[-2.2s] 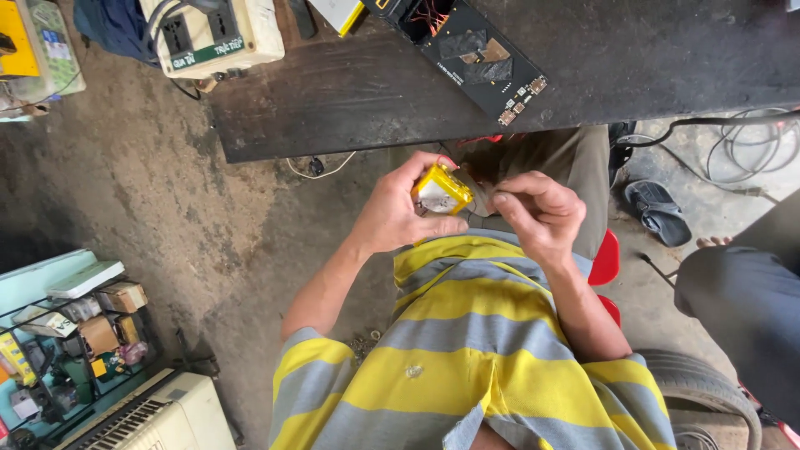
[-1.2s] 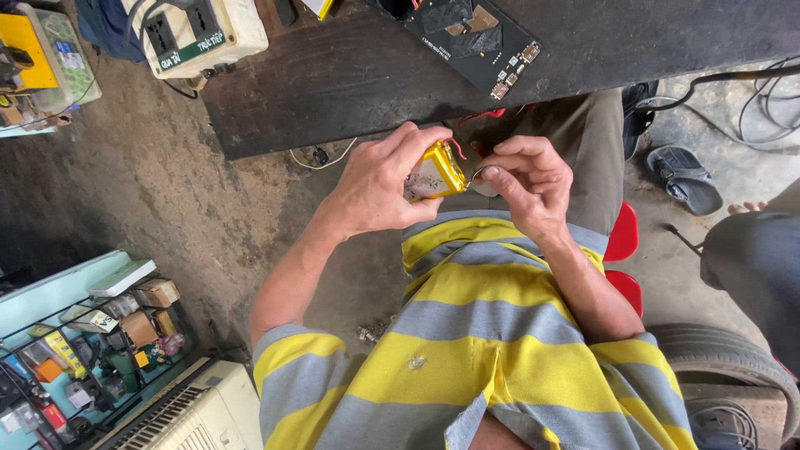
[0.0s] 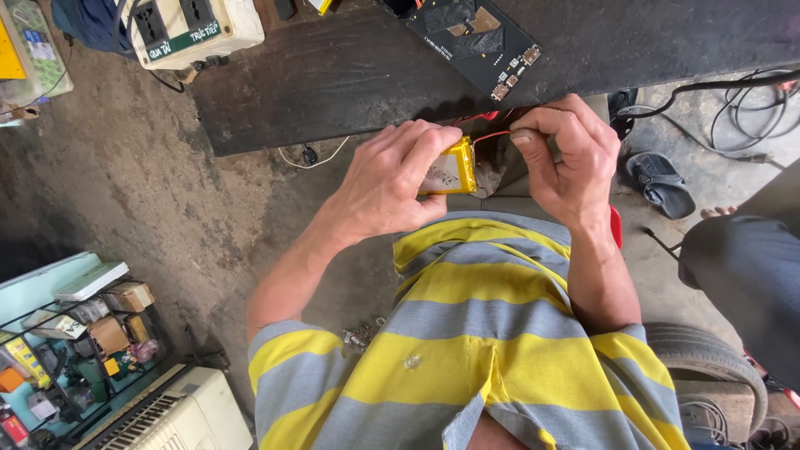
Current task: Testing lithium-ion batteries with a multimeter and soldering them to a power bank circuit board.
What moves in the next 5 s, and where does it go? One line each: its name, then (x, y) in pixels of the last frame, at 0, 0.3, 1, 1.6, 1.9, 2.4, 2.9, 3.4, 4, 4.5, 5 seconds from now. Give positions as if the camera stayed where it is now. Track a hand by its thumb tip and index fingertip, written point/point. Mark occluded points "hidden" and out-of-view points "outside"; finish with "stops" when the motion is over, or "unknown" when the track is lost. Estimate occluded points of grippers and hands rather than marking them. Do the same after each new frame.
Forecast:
silver pouch battery with yellow tape and red and black leads: (448, 169) (467, 186) (634, 116) (639, 24) (634, 25) (639, 38) (636, 32) (643, 30) (655, 33) stops
black power bank circuit board: (478, 41) (478, 41) (494, 66) outside outside stops
left hand: (432, 189)/(459, 138) (465, 215)/(482, 143) (462, 95)/(518, 40) (518, 52)/(504, 11) (555, 54)/(552, 34) (548, 58)/(556, 59) (555, 7)/outside outside (465, 90)/(466, 81) (464, 89)/(465, 80) (458, 81)/(457, 75)
right hand: (520, 123)/(518, 125) (540, 165)/(540, 135) (609, 142)/(669, 80) (599, 61)/outside (598, 71)/outside (607, 79)/outside (603, 79)/outside (608, 69)/outside outside outside outside

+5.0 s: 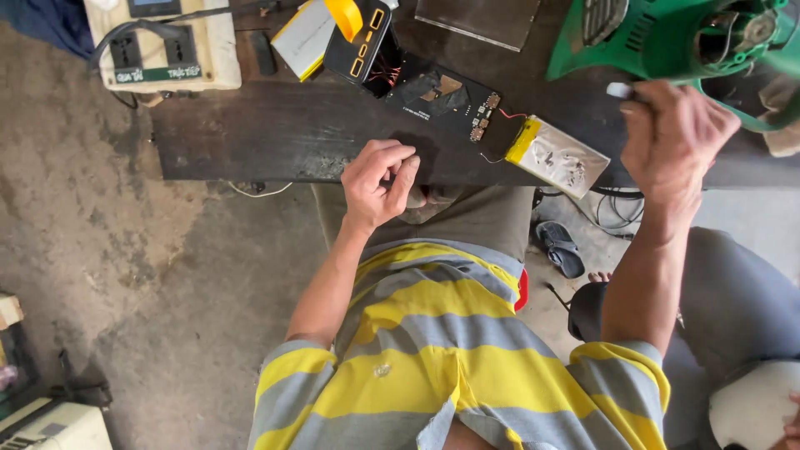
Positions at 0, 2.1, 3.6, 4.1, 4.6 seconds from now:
metal tweezers: (622, 91) hidden hidden (383, 165) (351, 153)
soldering iron with blue and green handle: hidden (750, 279) (615, 250) (589, 263) (572, 290)
left hand: (413, 160)/(412, 154) (258, 178)/(288, 187) unknown
right hand: (638, 94)/(636, 94) outside (645, 300)/(635, 282) (617, 312)/(609, 300) (602, 348)/(584, 324)

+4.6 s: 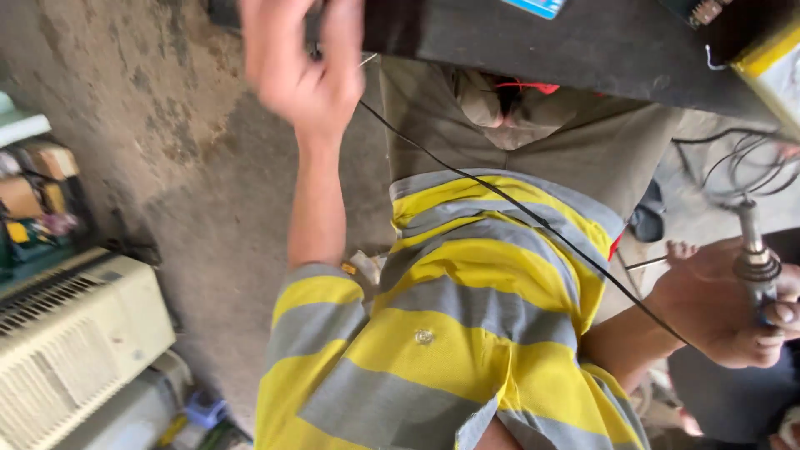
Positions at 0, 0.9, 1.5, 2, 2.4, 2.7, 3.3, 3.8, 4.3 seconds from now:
soldering iron with blue and green handle: (758, 265) (707, 229) (650, 206) (620, 203) (665, 190) (646, 180) (636, 166) (658, 189) (633, 155)
small cup of copper wool tip cleaner: hidden hidden (495, 82) (578, 58) (576, 63) (565, 56) (571, 55) (562, 58) (563, 55)
left hand: outside (386, 45)/(387, 31) (495, 125)/(479, 111) (559, 120)/(561, 71) (568, 86)/(552, 72) (571, 93)/(528, 72) (578, 86)/(544, 68) (552, 74)/(543, 71) (552, 69)/(542, 66)
right hand: (774, 349)/(767, 315) (739, 274)/(724, 255) (680, 250)/(675, 211) (598, 214)/(597, 203) (651, 205)/(655, 198) (635, 198)/(658, 182) (646, 167)/(657, 168) (646, 209)/(654, 211) (608, 159)/(638, 160)

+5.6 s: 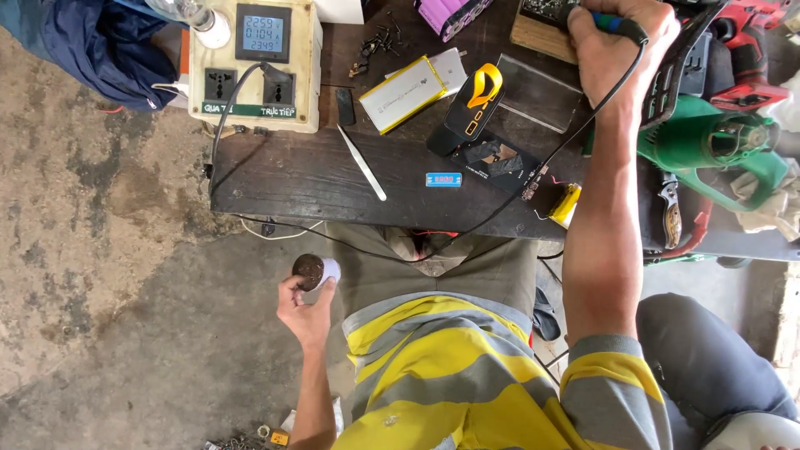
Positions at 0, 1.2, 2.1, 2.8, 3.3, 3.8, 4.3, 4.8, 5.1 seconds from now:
metal tweezers: (361, 162) (361, 162) (361, 162) (361, 162) (361, 162) (375, 181) (378, 209) (486, 221) (493, 222)
soldering iron with blue and green handle: (598, 20) (624, 113) (571, 281) (563, 327) (598, 317) (646, 310) (635, 295) (642, 260) (631, 257)
small cup of copper wool tip cleaner: (315, 271) (317, 274) (342, 236) hidden hidden hidden hidden hidden hidden
left hand: (328, 282)/(307, 279) (336, 286)/(308, 283) (354, 247)/(335, 242) (345, 222)/(336, 216) (358, 237)/(357, 231) (366, 181)/(380, 175) (381, 210)/(381, 210) (491, 224)/(491, 212) (498, 225)/(496, 212)
right hand: (577, 9)/(578, 12) (634, 106)/(641, 125) (608, 288)/(589, 286) (608, 345)/(604, 321) (638, 336)/(621, 327) (659, 327)/(665, 324) (655, 318)/(654, 309) (661, 288)/(656, 281) (647, 283)/(645, 275)

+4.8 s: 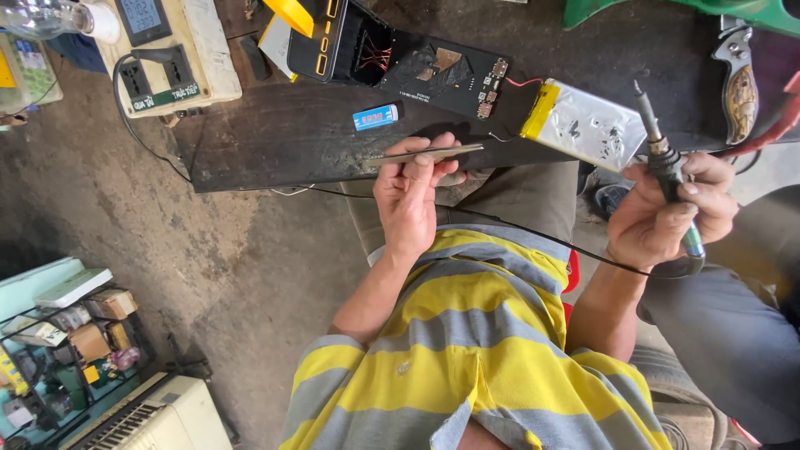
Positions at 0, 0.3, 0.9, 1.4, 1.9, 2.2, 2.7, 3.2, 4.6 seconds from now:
silver pouch battery with yellow tape and red and black leads: (584, 125) (584, 125) (584, 125) (584, 125) (582, 120) (581, 124) (569, 127) stops
metal tweezers: (425, 155) (436, 154) (440, 149) (453, 153) (435, 130) (434, 135) (428, 133) (447, 164) (464, 153)
soldering iron with blue and green handle: (665, 167) (650, 164) (645, 169) (638, 173) (608, 185) (665, 169) (646, 145) (635, 142) (641, 140)
left hand: (425, 161)/(425, 145) (437, 159)/(435, 141) (442, 152)/(440, 141) (466, 156)/(457, 146) (442, 131)/(431, 124) (440, 137)/(427, 128) (436, 127)/(427, 121) (443, 187)/(447, 187) (458, 186)/(470, 176)
right hand: (687, 207)/(689, 194) (670, 201)/(672, 188) (663, 208)/(667, 194) (655, 210)/(654, 197) (624, 220)/(625, 205) (674, 239)/(654, 198) (556, 152)/(602, 171) stops

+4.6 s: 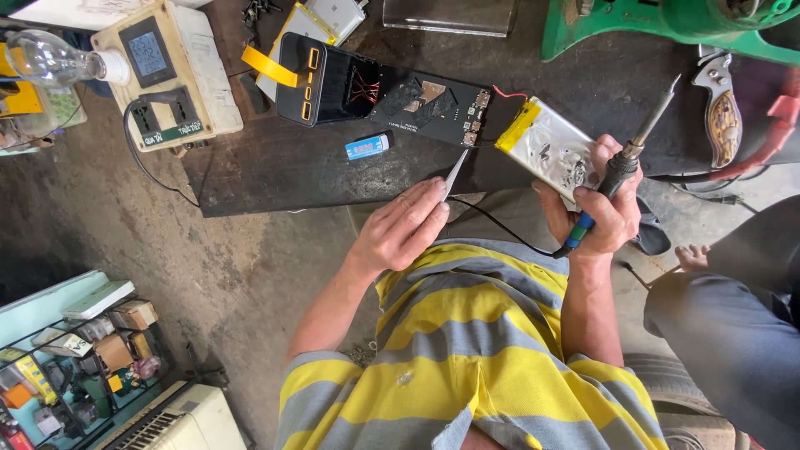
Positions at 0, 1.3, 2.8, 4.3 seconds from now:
silver pouch battery with yellow tape and red and black leads: (551, 150) (557, 147) (563, 146) (575, 149)
metal tweezers: (450, 181) (440, 172) (447, 169) (445, 146)
left hand: (440, 218)/(452, 208) (436, 181)/(436, 184) (441, 180)/(456, 175) (435, 152)/(450, 164)

